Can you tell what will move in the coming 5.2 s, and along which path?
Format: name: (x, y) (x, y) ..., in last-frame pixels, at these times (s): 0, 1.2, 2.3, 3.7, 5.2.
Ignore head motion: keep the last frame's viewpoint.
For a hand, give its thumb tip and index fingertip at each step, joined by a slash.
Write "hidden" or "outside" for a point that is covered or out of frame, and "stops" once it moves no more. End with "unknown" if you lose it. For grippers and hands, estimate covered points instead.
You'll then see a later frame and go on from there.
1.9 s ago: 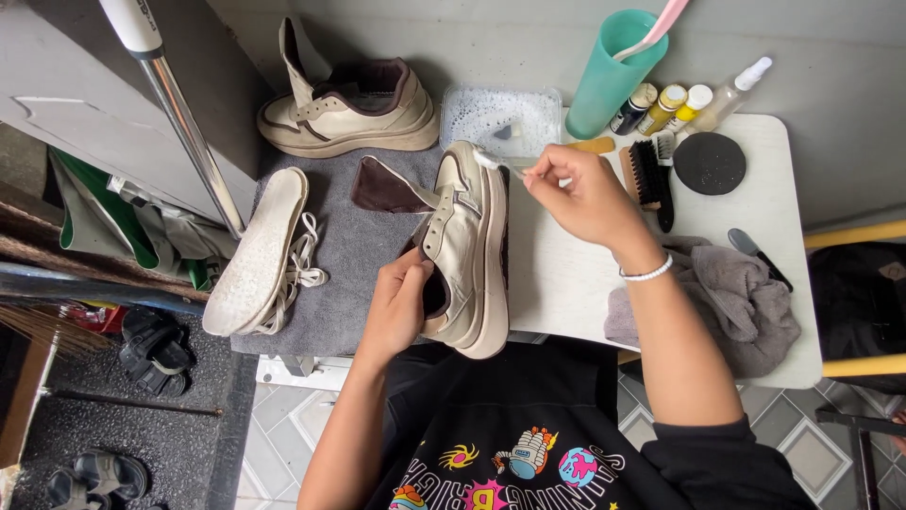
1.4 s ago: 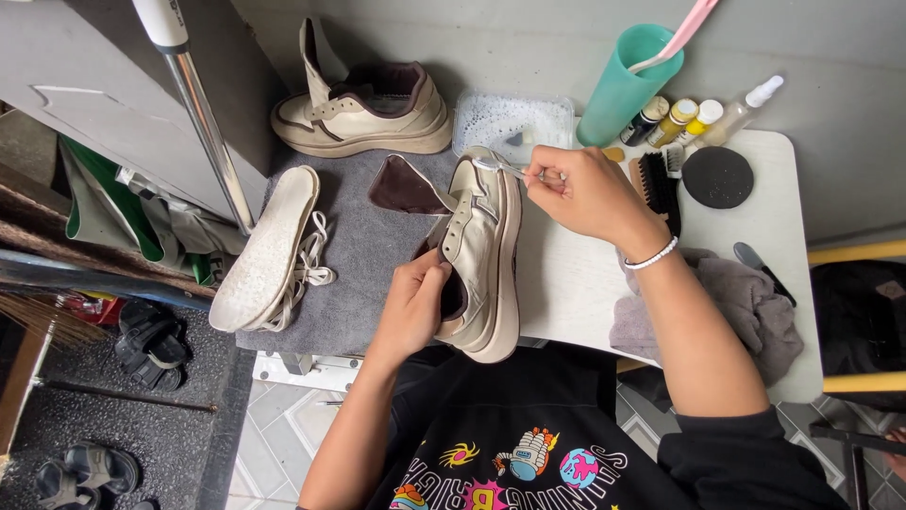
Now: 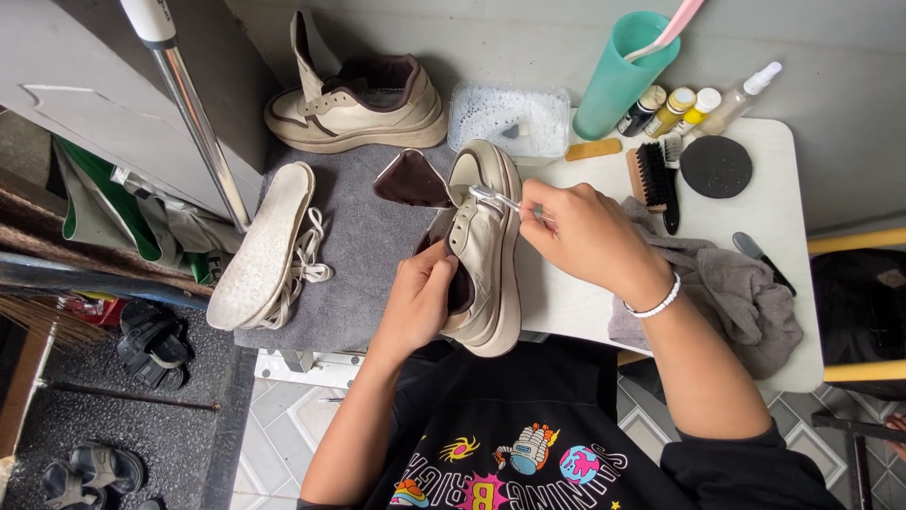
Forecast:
clear toothbrush with white bristles: (520, 210) (520, 229) (563, 179) (532, 178) (532, 178)
crumpled gray-mauve towel: (722, 297) (722, 297) (722, 297) (722, 297) (688, 278)
right hand: (533, 212)/(539, 226) (528, 245)/(532, 253) (568, 193)/(565, 177) (524, 213)/(547, 192) (513, 155)/(492, 155)

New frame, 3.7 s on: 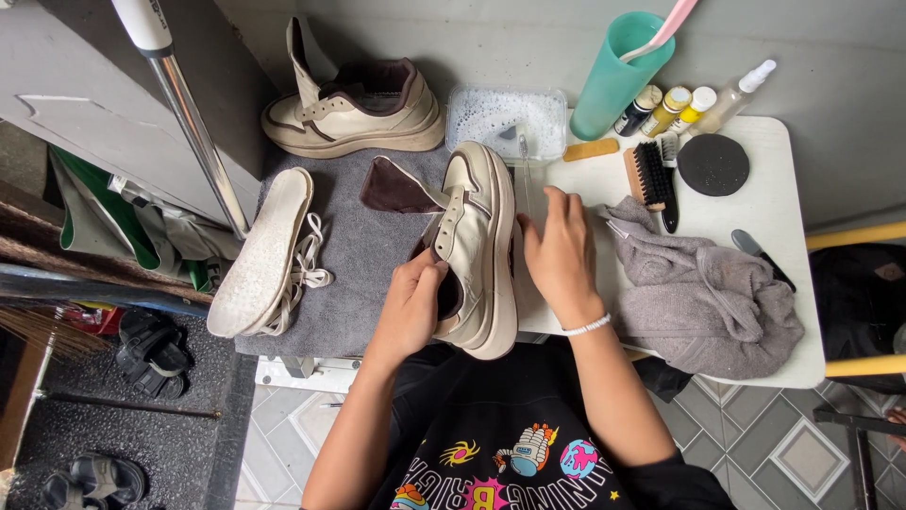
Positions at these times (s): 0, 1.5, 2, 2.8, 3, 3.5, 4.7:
crumpled gray-mauve towel: (704, 300) (689, 281) (688, 283) (693, 289) (695, 294) (680, 290) (693, 308)
left hand: (438, 265)/(443, 287) (436, 265)/(458, 270) (439, 265)/(458, 274) (430, 269)/(453, 268) (433, 267)/(456, 267) (443, 264)/(458, 280) (443, 268)/(465, 274)
right hand: (524, 215)/(546, 193) (512, 157)/(491, 158) (521, 207)/(501, 206) (536, 295)/(516, 295) (540, 193)/(528, 181) (501, 222)/(486, 212) (524, 215)/(515, 206)

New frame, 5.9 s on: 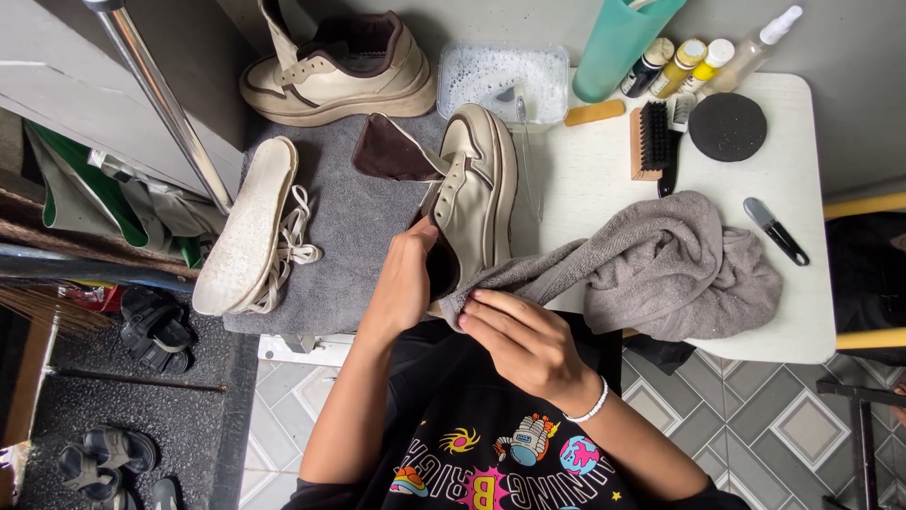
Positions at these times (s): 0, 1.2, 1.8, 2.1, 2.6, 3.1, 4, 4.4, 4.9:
cream sneaker with brown trim: (473, 210) (467, 223) (465, 219) (464, 222) (468, 230) stops
crumpled gray-mauve towel: (671, 266) (674, 268) (669, 266) (668, 267) (675, 272) (671, 272) (684, 261) (691, 263) (738, 278)
left hand: (427, 235)/(444, 256) (424, 231)/(433, 265) (422, 231)/(432, 265) (424, 233)/(434, 258) (440, 238)/(457, 256) (422, 230)/(443, 252) (426, 233)/(412, 262) (431, 237)/(433, 269) (433, 236)/(416, 263)
right hand: (473, 320)/(457, 319) (500, 250)/(483, 248) (491, 315)/(470, 320) (497, 277)/(471, 283) (478, 184)/(460, 176) (508, 306)/(480, 305) (589, 317)/(660, 262) (631, 309)/(650, 261) (783, 316)/(832, 287)

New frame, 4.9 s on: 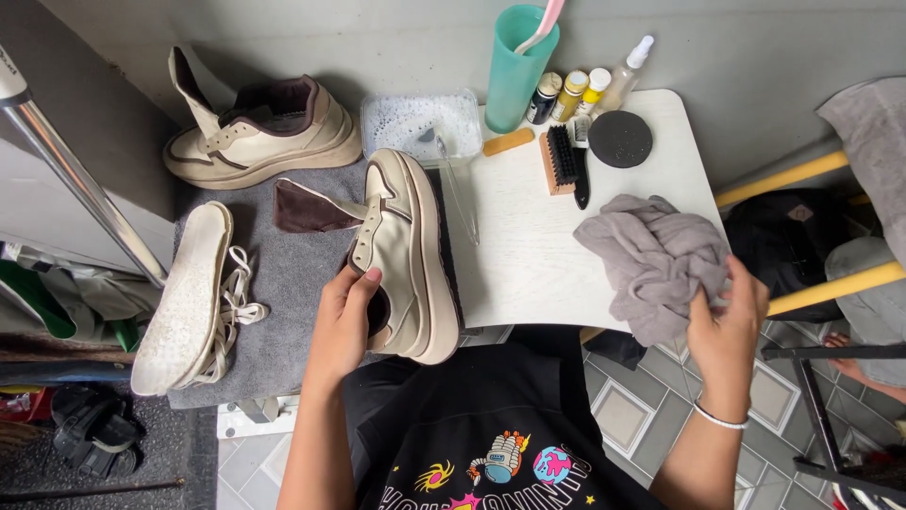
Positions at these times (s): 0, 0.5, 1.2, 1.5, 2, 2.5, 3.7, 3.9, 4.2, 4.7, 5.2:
cream sneaker with brown trim: (409, 258) (402, 258) (379, 267) (384, 262) (378, 266) (384, 261) (391, 272) (395, 271) (397, 270) (383, 265) (372, 251)
left hand: (373, 272)/(360, 300) (371, 266)/(367, 294) (339, 254)/(349, 239) (343, 255)/(356, 242) (340, 295)/(354, 296) (349, 291)/(344, 334) (378, 305)/(363, 346) (381, 302)/(362, 343) (373, 301)/(358, 346) (350, 303)/(342, 348) (369, 336)/(332, 344)
right hand: (697, 290)/(728, 257) (639, 357)/(655, 351) (543, 330)/(547, 311) (541, 328)/(549, 312) (547, 342)/(565, 357) (536, 349)/(549, 350) (528, 355)/(581, 319) (542, 364)/(582, 336) (542, 363)/(560, 345) (502, 245)/(502, 259) (452, 221)/(475, 202)

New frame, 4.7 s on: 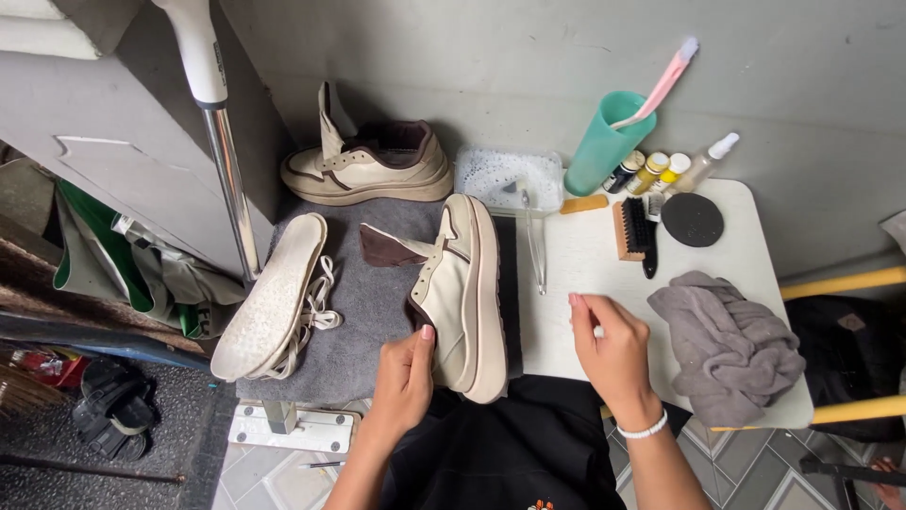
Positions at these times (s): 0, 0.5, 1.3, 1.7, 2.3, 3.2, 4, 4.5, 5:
cream sneaker with brown trim: (462, 300) (455, 286) (455, 293) (470, 296) (479, 266) (494, 273) (502, 251) (511, 263) (522, 265)
clear toothbrush with white bristles: (532, 238) (525, 231) (599, 204) (593, 203) (605, 240) (591, 178) (487, 325) (503, 339) (501, 360)
left hand: (427, 330)/(411, 372) (443, 365)/(407, 367) (459, 369)/(415, 372) (438, 272)/(461, 275) (434, 282)/(482, 285) (440, 344)/(448, 326) (433, 308)/(452, 293) (448, 292)/(481, 279) (469, 294)/(490, 296)
right hand: (576, 301)/(572, 313) (517, 269)/(540, 255) (615, 219)/(616, 240) (611, 208)/(634, 232) (621, 267)/(595, 254) (570, 187)/(553, 179) (493, 316)/(488, 307) (510, 323)/(529, 329) (510, 342)/(480, 307)

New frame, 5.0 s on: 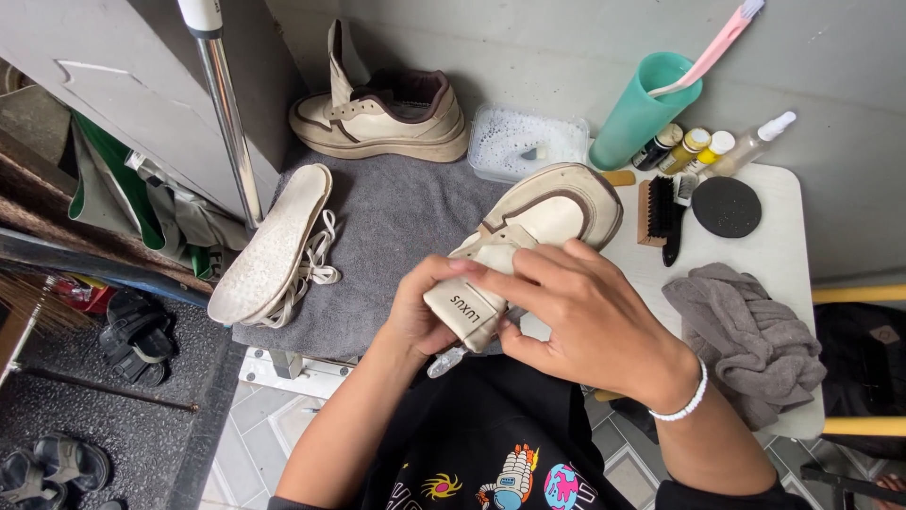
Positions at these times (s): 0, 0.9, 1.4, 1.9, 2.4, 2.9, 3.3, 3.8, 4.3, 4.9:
cream sneaker with brown trim: (527, 238) (539, 253) (537, 243) (512, 231) (482, 241) (496, 239) (495, 227) (493, 220) (457, 217) (468, 220)
clear toothbrush with white bristles: (488, 334) (504, 361) (494, 338) (625, 306) (611, 330) (615, 324) (629, 321) (628, 318) (597, 319) (601, 157)
left hand: (469, 263)/(493, 268) (509, 273)/(525, 250) (511, 281)/(517, 235) (482, 279)/(482, 229) (465, 281)/(446, 233) (487, 274)/(464, 223) (487, 261)/(475, 221) (491, 249)/(478, 238) (459, 250)/(444, 203) (471, 257)/(451, 208)
right hand: (501, 317)/(473, 277) (507, 351)/(516, 325) (493, 343)/(499, 311) (633, 317)/(624, 301) (623, 344)/(612, 326) (619, 337)/(610, 321) (640, 338)/(624, 322) (634, 337)/(618, 337) (609, 334)/(602, 307) (621, 179)/(602, 166)

